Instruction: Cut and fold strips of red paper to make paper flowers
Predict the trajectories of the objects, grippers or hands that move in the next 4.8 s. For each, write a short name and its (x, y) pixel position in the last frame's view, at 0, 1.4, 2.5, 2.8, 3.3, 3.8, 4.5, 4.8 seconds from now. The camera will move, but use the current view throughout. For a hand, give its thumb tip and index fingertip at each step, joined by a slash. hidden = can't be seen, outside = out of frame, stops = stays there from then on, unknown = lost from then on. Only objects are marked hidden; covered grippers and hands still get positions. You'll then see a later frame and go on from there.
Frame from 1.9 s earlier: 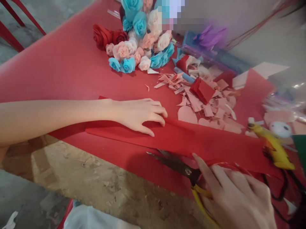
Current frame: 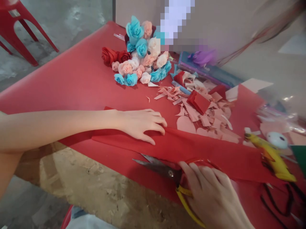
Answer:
scissors with red and yellow handles: (175, 175) (156, 162) (142, 157) (136, 157) (135, 158) (133, 157) (131, 157) (130, 153)
red paper strip: (186, 148) (183, 142) (187, 148) (188, 149) (187, 149) (186, 148) (181, 148) (180, 148)
left hand: (155, 143)/(163, 135) (155, 143)/(163, 134) (155, 140)/(163, 136) (155, 137)/(164, 136) (159, 139)/(165, 134) (120, 128)/(128, 122) stops
right hand: (187, 179)/(179, 162) (166, 166)/(159, 149) (151, 162)/(146, 143) (149, 160)/(142, 142) (149, 161)/(141, 147) (152, 167)/(140, 147) (141, 163)/(137, 143) (148, 155)/(136, 143)

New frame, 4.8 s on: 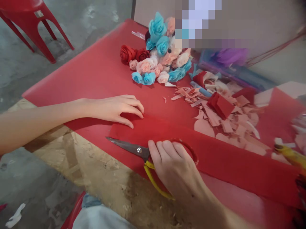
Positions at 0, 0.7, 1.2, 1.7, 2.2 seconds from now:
scissors with red and yellow handles: (144, 153) (190, 151) (193, 115) (199, 119) (199, 119)
red paper strip: (202, 153) (177, 148) (168, 142) (171, 145) (174, 144)
left hand: (135, 126)/(143, 122) (133, 124)/(142, 120) (114, 106)/(126, 97) (115, 107)/(115, 106) (120, 97)/(115, 96)
right hand: (163, 157)/(150, 143) (204, 154)/(192, 145) (204, 121)/(197, 117) unknown

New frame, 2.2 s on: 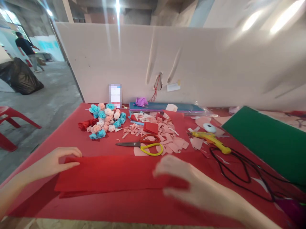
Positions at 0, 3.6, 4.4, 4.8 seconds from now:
red paper strip: (134, 172) (158, 167) (157, 161) (157, 163)
left hand: (80, 160)/(78, 161) (127, 166)/(134, 164) (130, 164)/(135, 163) (131, 164)/(136, 164)

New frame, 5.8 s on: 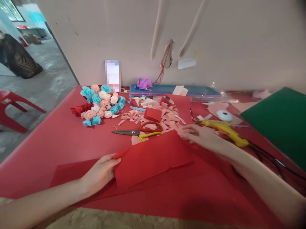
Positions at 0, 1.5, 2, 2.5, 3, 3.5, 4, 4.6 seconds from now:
red paper strip: (153, 159) (138, 159) (122, 179) (119, 176) (118, 175) (120, 173) (123, 177) (123, 174)
left hand: (125, 159)/(130, 154) (94, 164)/(100, 161) (118, 141)/(127, 138) (144, 143)/(145, 138) (144, 140)/(141, 137) (144, 138)/(141, 137) (150, 143)/(145, 141) (147, 138)/(148, 133)
right hand: (178, 133)/(178, 134) (173, 136)/(172, 134) (154, 140)/(150, 134) (142, 142)/(137, 127) (145, 145)/(141, 135) (149, 139)/(147, 140) (161, 159)/(172, 167) (161, 146)/(152, 147)

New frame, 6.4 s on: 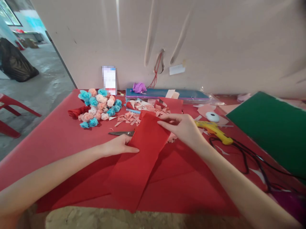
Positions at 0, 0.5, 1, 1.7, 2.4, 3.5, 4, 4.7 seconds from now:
red paper strip: (139, 159) (136, 154) (132, 160) (132, 166) (133, 167) (135, 172) stops
left hand: (141, 151)/(144, 150) (136, 151)/(138, 153) (117, 175)/(120, 181) (117, 176)/(121, 169) (125, 191)/(127, 191) (124, 195)/(129, 197) (125, 194)/(129, 196) (131, 197)/(130, 194)
right hand: (159, 121)/(158, 123) (153, 115)/(148, 117) (130, 118)/(129, 121) (143, 179)/(135, 181) (144, 190)/(135, 186) (146, 198)/(140, 195) (145, 197)/(140, 193) (143, 195)/(139, 189)

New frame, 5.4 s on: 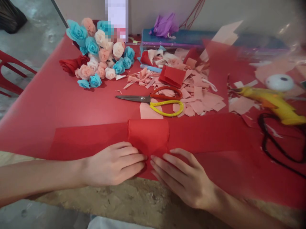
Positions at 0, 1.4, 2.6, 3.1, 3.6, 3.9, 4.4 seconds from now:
red paper strip: (148, 143) (147, 146) (145, 144) (145, 145) (145, 145) (144, 147) (143, 147)
left hand: (140, 168)/(143, 165) (142, 152)/(146, 135) (143, 147)/(160, 132) (143, 152)/(160, 122) (140, 150)/(155, 121) (130, 151)/(139, 121) (140, 149)/(142, 125)
right hand: (161, 172)/(152, 168) (159, 176)/(155, 171) (162, 180)/(155, 175) (160, 145)/(151, 135) (157, 140)/(150, 129) (156, 141)/(150, 129) (151, 138)/(146, 124)

